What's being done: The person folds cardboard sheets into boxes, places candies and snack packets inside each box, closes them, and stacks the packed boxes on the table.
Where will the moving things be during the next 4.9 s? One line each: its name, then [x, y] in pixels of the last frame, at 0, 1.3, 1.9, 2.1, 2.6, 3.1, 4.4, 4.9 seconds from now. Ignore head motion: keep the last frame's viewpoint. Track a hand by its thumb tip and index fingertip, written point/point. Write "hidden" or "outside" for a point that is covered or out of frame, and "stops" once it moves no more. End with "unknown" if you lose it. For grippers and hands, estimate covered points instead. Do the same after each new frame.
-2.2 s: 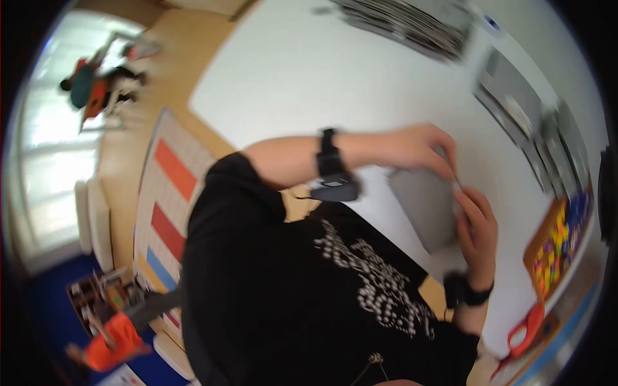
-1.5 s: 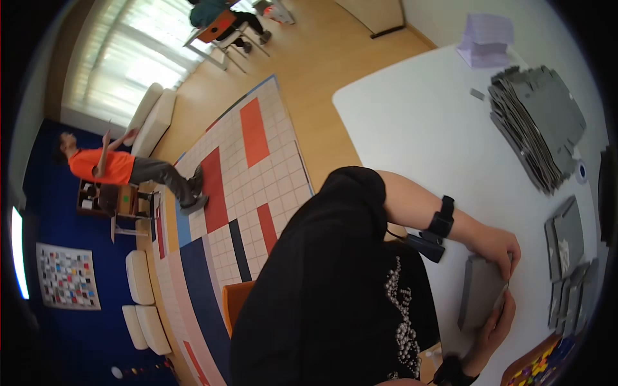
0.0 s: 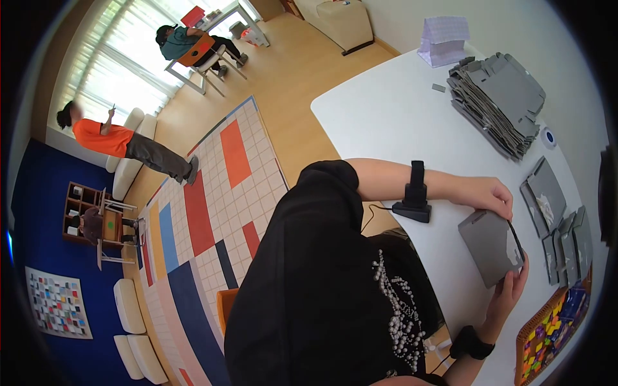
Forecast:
grey cardboard box: [491, 247] [474, 263] [470, 268] [470, 269] [471, 270] [473, 264] [466, 267] [547, 197]
left hand: [507, 218]/[504, 222] [498, 244]/[494, 249] [495, 259]/[493, 258] [497, 262]/[493, 264] [492, 266]/[488, 256] [503, 266]/[496, 256] [488, 275]/[484, 271] [547, 232]/[552, 216]
right hand: [512, 270]/[520, 253] [509, 276]/[517, 254] [508, 277]/[513, 261] [507, 276]/[511, 263] [505, 274]/[510, 262] [511, 274]/[516, 263] [505, 279]/[509, 266] [522, 355]/[533, 350]

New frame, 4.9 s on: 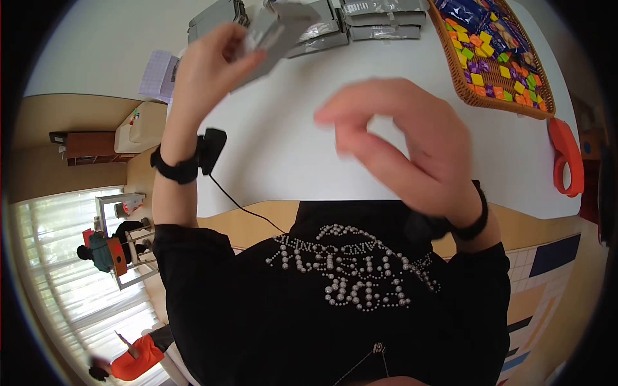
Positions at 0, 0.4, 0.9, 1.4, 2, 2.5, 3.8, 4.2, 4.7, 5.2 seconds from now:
grey cardboard box: [273, 37] [302, 12] [308, 15] [292, 16] stops
grey cardboard box: hidden hidden hidden hidden [212, 31] [204, 38] [291, 128] [309, 113] [334, 100] [339, 114]
left hand: [268, 57]/[254, 49] [302, 25]/[294, 10] [309, 28]/[302, 10] [239, 35]/[230, 25] [210, 68]/[209, 64] [220, 60]/[212, 63] [306, 184]/[298, 177] [262, 111]/[255, 91] [287, 126]/[302, 106] [283, 142]/[302, 110]
right hand: [357, 146]/[333, 127] [523, 322]/[508, 289] [509, 263]/[500, 263] [490, 195]/[495, 222] [538, 109]/[543, 152] [220, 26]/[243, 47] [354, 153]/[356, 118] [379, 151]/[392, 104] [403, 140]/[412, 100] [426, 132]/[431, 105]

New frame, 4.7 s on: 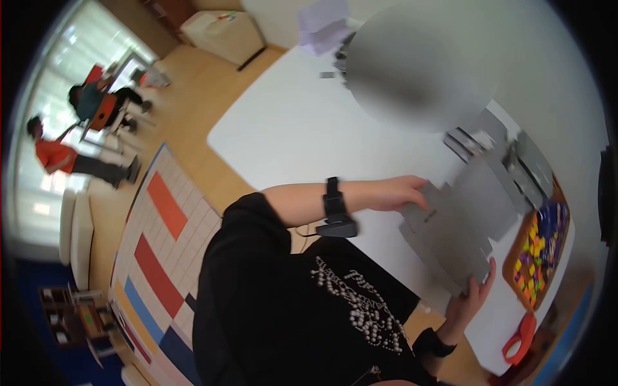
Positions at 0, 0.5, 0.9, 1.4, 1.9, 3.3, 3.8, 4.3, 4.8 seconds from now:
grey cardboard box: [462, 220] [456, 231] [455, 229] [454, 229] [453, 224] [458, 216] [450, 215] [451, 206] [452, 202]
left hand: [426, 209]/[440, 199] [414, 216]/[438, 203] [415, 214]/[436, 204] [416, 213]/[435, 202] [423, 211]/[435, 198] [431, 183]/[447, 194] [423, 217]/[432, 188] [418, 210]/[437, 184] [415, 213]/[430, 196]
right hand: [472, 279]/[491, 258] [482, 281]/[496, 268] outside [518, 346]/[517, 344] [521, 268]/[530, 258] [442, 264]/[452, 249] [439, 260]/[450, 248] [442, 257]/[459, 248] [442, 259]/[459, 251]

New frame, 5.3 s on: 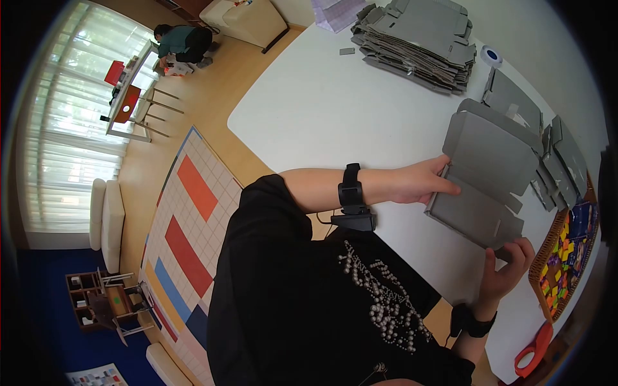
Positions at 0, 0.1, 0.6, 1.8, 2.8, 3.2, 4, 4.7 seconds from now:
grey cardboard box: [483, 183] [483, 184] [481, 170] [474, 199] [473, 207] [480, 193] [472, 199] [468, 206]
left hand: [457, 191]/[466, 170] [460, 188]/[468, 171] [459, 163]/[464, 163] [459, 180]/[461, 184] [455, 181]/[453, 183] [454, 167]/[451, 172] [457, 180]/[455, 181] [459, 178]/[460, 183]
right hand: [489, 247]/[507, 246] [490, 247]/[507, 247] [498, 246]/[528, 235] [496, 257]/[497, 251] [483, 261]/[481, 255] [490, 257]/[506, 250] [474, 266]/[479, 246] [472, 266]/[475, 250]

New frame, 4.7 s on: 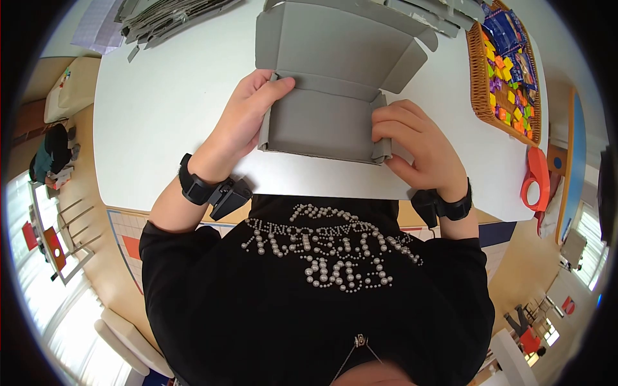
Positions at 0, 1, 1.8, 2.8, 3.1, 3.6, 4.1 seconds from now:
grey cardboard box: [328, 95] [327, 76] [336, 80] [346, 90] [348, 86] [346, 76] [345, 62]
two purple candies: hidden hidden [497, 84] [356, 135] stops
blue snack packet: hidden hidden hidden [543, 84] [529, 67] [545, 76] [382, 87]
left hand: [288, 75]/[302, 76] [280, 78]/[298, 71] [295, 89]/[306, 73] [298, 104]/[313, 80] [295, 101]/[310, 74] [291, 90]/[307, 71] [293, 92]/[310, 67]
right hand: [391, 153]/[378, 135] [427, 129]/[423, 117] [491, 87]/[498, 76] [473, 96]/[479, 74] [526, 69]/[532, 64] [549, 78]/[553, 75] [415, 124]/[407, 89]

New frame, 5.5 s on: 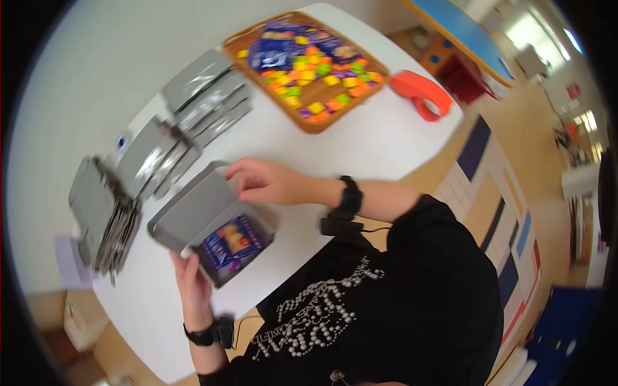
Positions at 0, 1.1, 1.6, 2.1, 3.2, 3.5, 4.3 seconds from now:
grey cardboard box: [212, 225] [219, 232] [216, 234] [214, 238] [210, 233] [211, 231] [214, 230]
left hand: [193, 254]/[178, 231] [176, 253]/[179, 234] [183, 249]/[185, 233] [183, 251]/[186, 233] [173, 263]/[171, 251] [188, 262]/[172, 246] [201, 261]/[179, 249]
right hand: [243, 197]/[227, 180] [248, 202]/[231, 191] [248, 207]/[226, 186] [249, 221]/[222, 192] [249, 222]/[237, 198] [244, 219]/[241, 201] [244, 216]/[238, 196]

